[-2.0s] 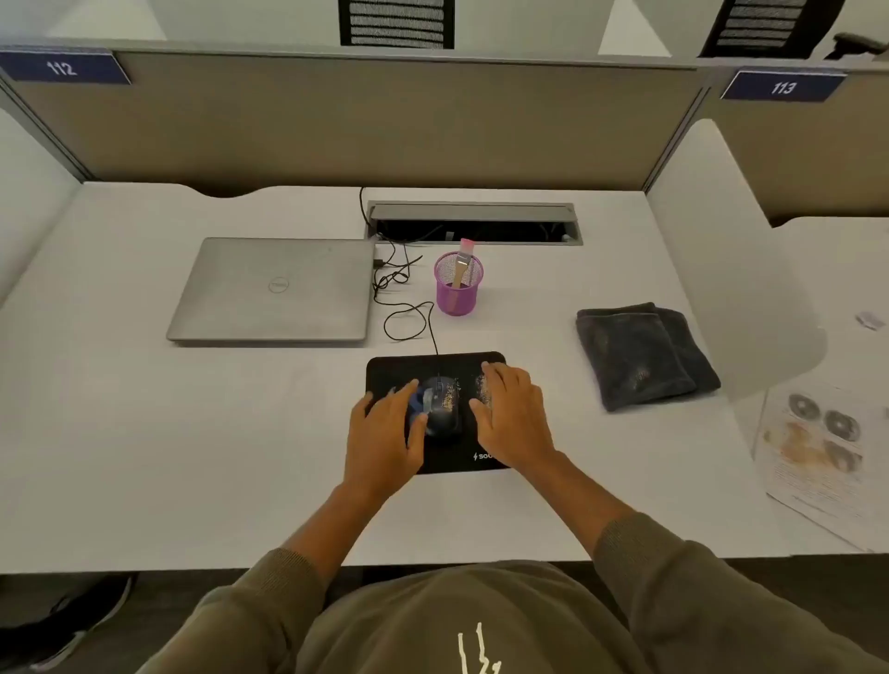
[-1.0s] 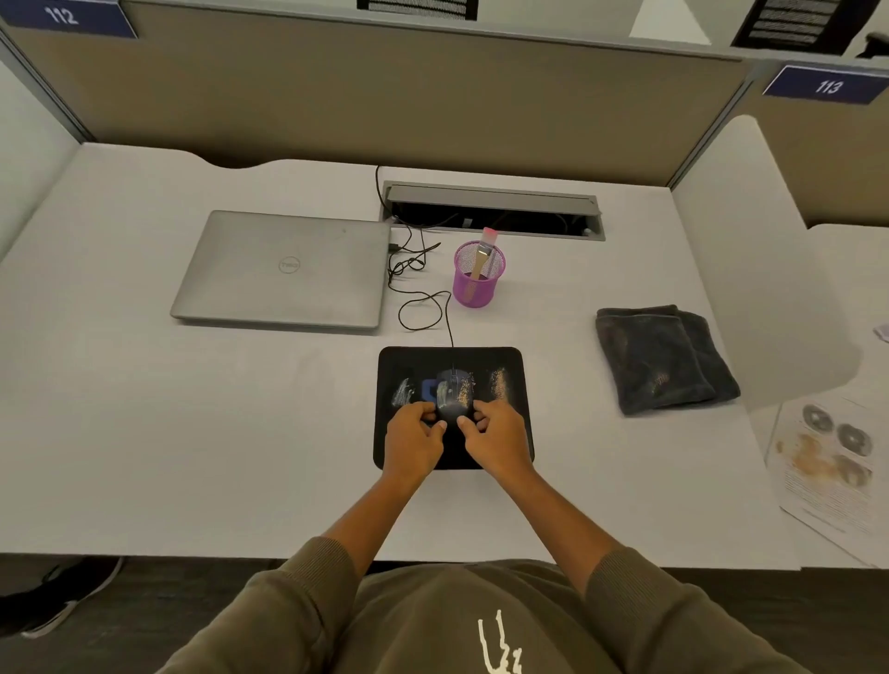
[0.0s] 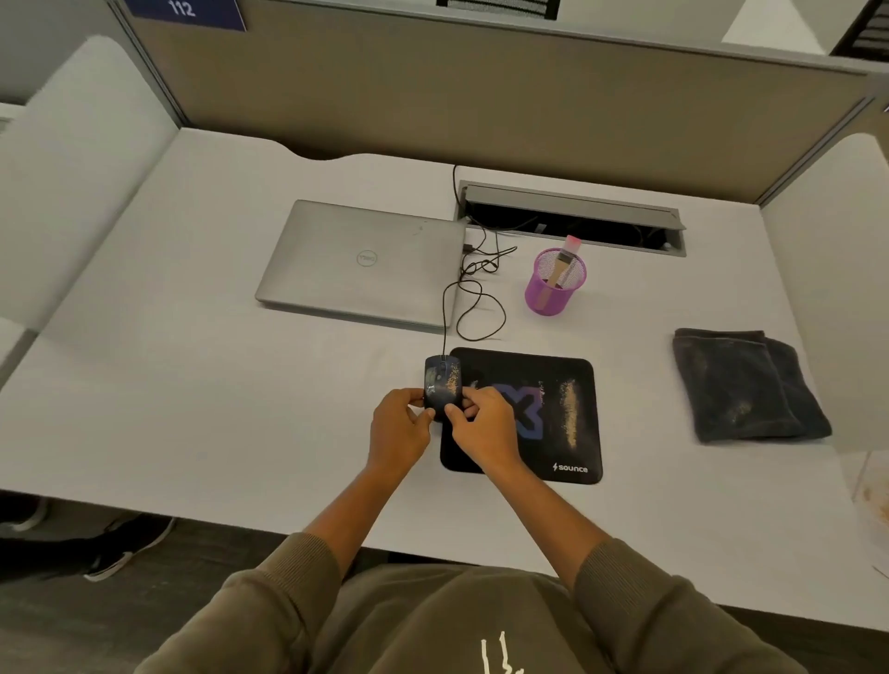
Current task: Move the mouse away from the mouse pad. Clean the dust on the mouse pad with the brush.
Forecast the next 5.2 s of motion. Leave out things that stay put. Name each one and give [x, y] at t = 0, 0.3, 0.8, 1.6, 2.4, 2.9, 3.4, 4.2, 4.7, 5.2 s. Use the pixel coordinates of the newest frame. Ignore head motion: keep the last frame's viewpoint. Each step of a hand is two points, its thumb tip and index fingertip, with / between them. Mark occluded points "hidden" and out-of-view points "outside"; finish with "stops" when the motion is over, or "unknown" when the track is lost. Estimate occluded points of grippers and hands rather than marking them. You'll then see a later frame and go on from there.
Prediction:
black wired computer mouse: [443, 385] [406, 384] [391, 388] stops
wooden brush with pink bristles: [563, 263] [563, 263] [563, 263] [563, 263] [563, 263] [556, 274] [552, 283] [609, 290] [573, 359] [570, 389]
left hand: [428, 409]/[421, 392] [388, 406]/[380, 389] [373, 409]/[366, 391] [385, 387]/[377, 364] [542, 355]/[535, 319] [556, 323]/[552, 274] [556, 322]/[551, 274] [531, 382]/[521, 344] [534, 485]/[525, 445] [536, 493]/[522, 453]
right hand: [452, 403]/[467, 384] [410, 401]/[420, 393] [394, 404]/[405, 397] [444, 380]/[455, 364] [560, 323]/[568, 308] [557, 279]/[554, 253] [558, 293]/[566, 269] [603, 288]/[608, 302] [568, 352]/[566, 361] [563, 385]/[565, 394]

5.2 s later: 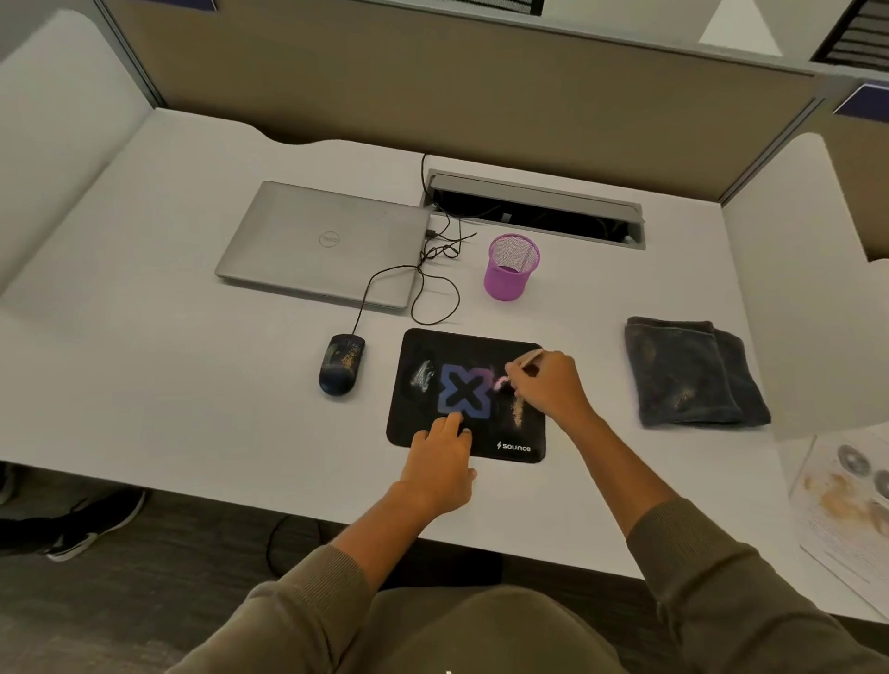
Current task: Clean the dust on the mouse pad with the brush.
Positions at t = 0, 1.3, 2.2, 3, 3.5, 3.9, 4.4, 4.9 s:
wooden brush with pink bristles: [517, 368] [520, 396] [523, 373] [529, 347] [545, 345] [546, 374] [553, 381] [560, 393]
left hand: [477, 468]/[468, 430] [486, 466]/[470, 437] [486, 475]/[471, 437] [484, 483]/[468, 439] [490, 479]/[473, 442] [493, 473]/[474, 445] [496, 472]/[474, 456] [496, 472]/[472, 461]
right hand: [509, 363]/[511, 372] [513, 393]/[510, 391] [514, 372]/[513, 381] [519, 342]/[518, 350] [532, 339]/[532, 349] [535, 366]/[538, 381] [545, 373]/[545, 381] [550, 385]/[551, 385]

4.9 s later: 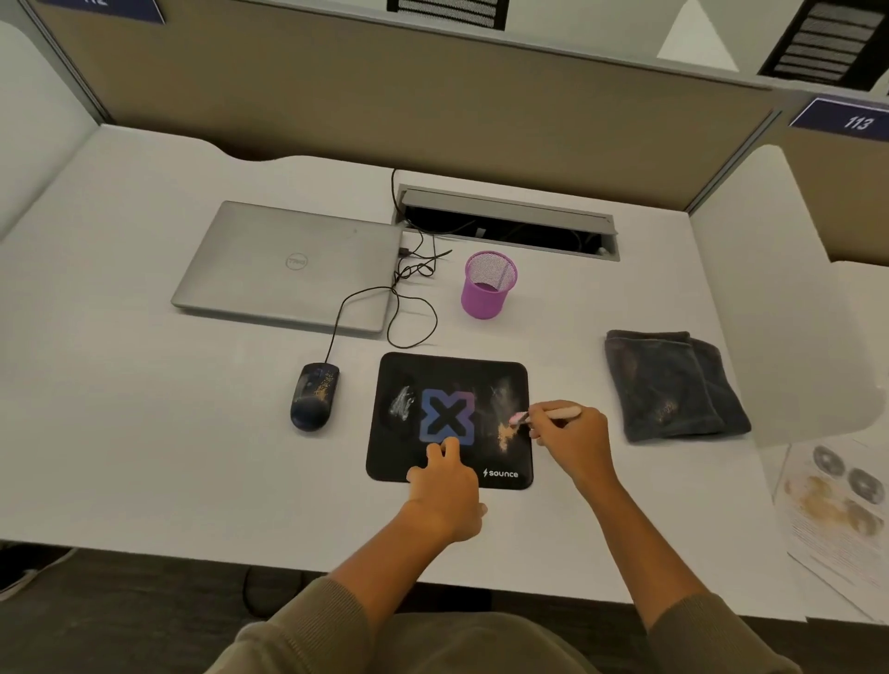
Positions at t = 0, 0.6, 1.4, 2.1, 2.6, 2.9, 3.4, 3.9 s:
wooden brush with pink bristles: [545, 416] [540, 409] [541, 433] [507, 424] [491, 419] [490, 400] [503, 393] [512, 380]
right hand: [534, 408]/[535, 408] [529, 401]/[530, 403] [531, 430]/[527, 425] [494, 425]/[488, 425] [476, 420]/[475, 420] [477, 401]/[478, 395] [494, 395]/[495, 401] [503, 382]/[506, 390]

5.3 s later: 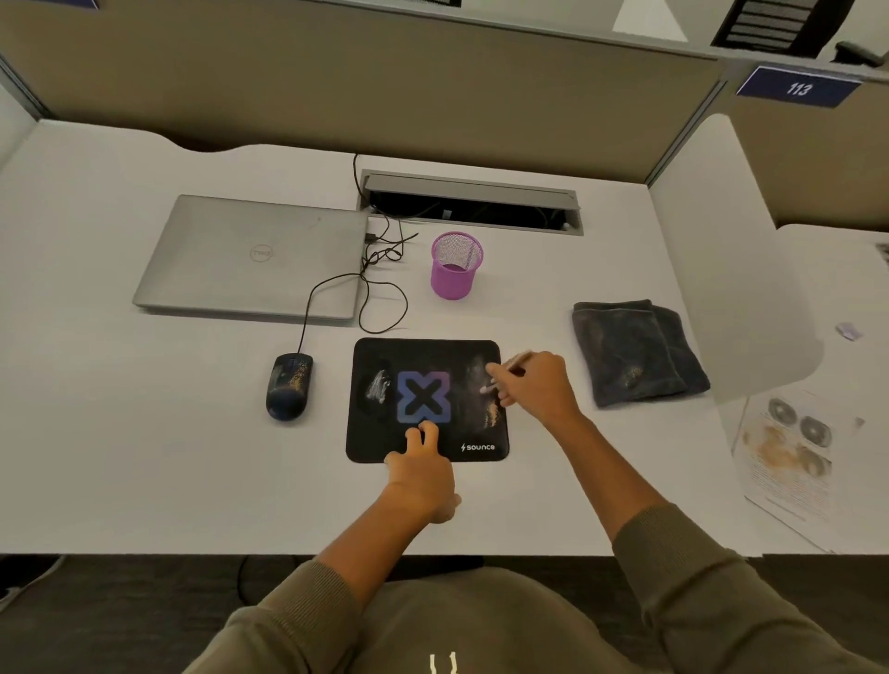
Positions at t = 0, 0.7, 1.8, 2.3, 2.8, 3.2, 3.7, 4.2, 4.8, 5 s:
wooden brush with pink bristles: [506, 371] [503, 399] [500, 407] [512, 414] [490, 402] [498, 406] [506, 342] [506, 352] [503, 343] [501, 362]
right hand: [490, 368]/[497, 383] [492, 398]/[497, 402] [490, 405]/[487, 405] [501, 411]/[498, 415] [480, 401]/[483, 403] [492, 406]/[492, 413] [495, 340]/[500, 339] [496, 352]/[505, 356] [494, 345]/[502, 345] [491, 359]/[498, 361]

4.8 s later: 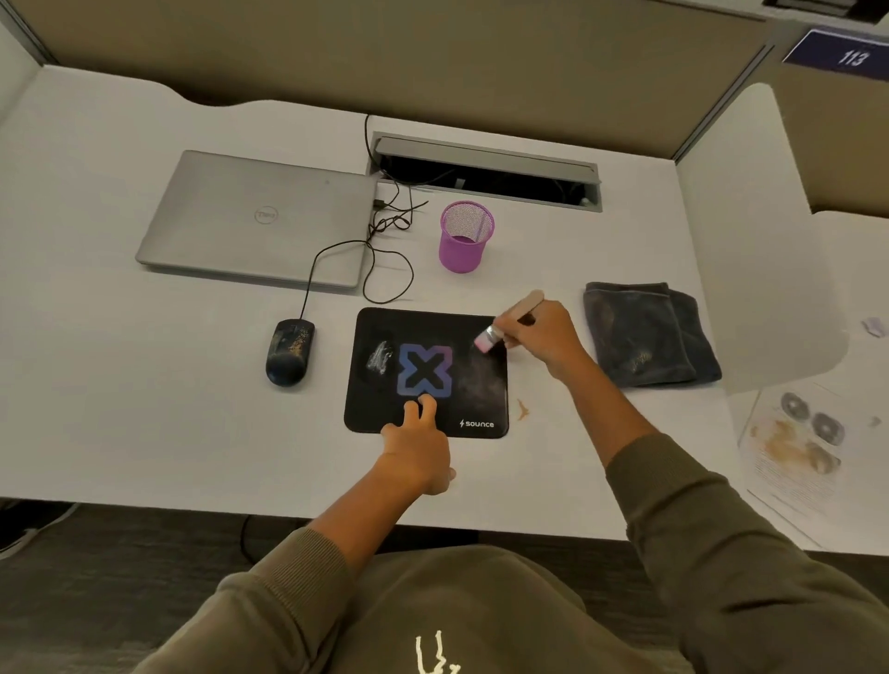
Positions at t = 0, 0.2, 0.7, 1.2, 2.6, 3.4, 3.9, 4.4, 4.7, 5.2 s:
wooden brush with pink bristles: [508, 320] [506, 339] [499, 329] [492, 333] [471, 329] [468, 315] [478, 347] [499, 353] [502, 331] [496, 338]
right hand: [499, 321]/[508, 322] [495, 335]/[503, 338] [492, 325]/[497, 328] [484, 333]/[489, 334] [462, 329]/[468, 333] [459, 315]/[464, 316] [470, 350]/[480, 351] [492, 355]/[502, 353] [492, 332]/[497, 333] [487, 339]/[494, 340]

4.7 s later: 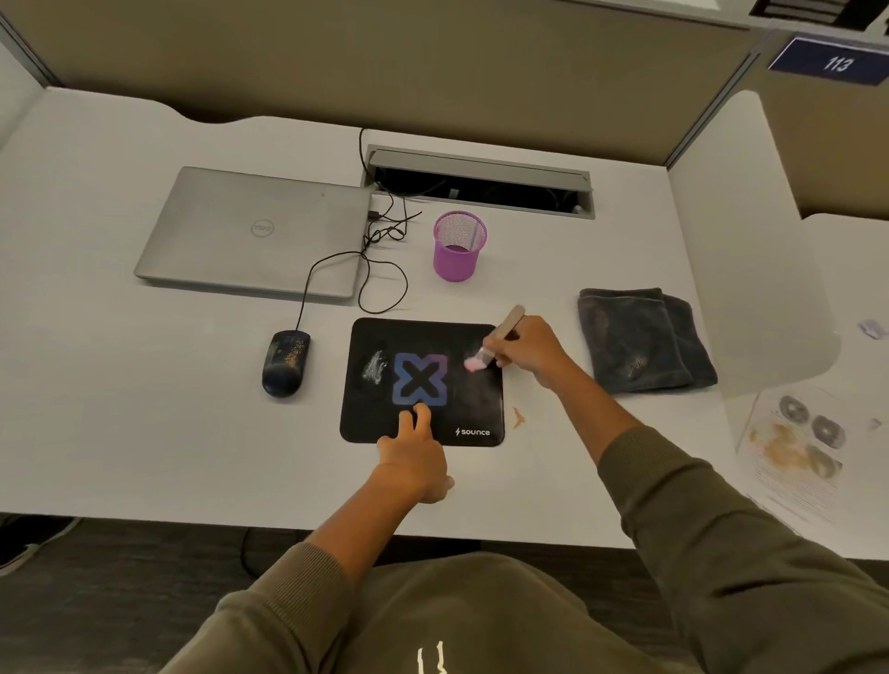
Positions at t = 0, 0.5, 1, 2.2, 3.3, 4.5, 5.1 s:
wooden brush with pink bristles: [496, 339] [490, 346] [508, 365] [516, 400] [518, 419] [494, 365] [513, 361]
right hand: [486, 340]/[491, 341] [482, 347]/[489, 348] [498, 366]/[507, 368] [502, 408]/[506, 410] [509, 420]/[508, 420] [488, 363]/[491, 358] [505, 359]/[508, 358]

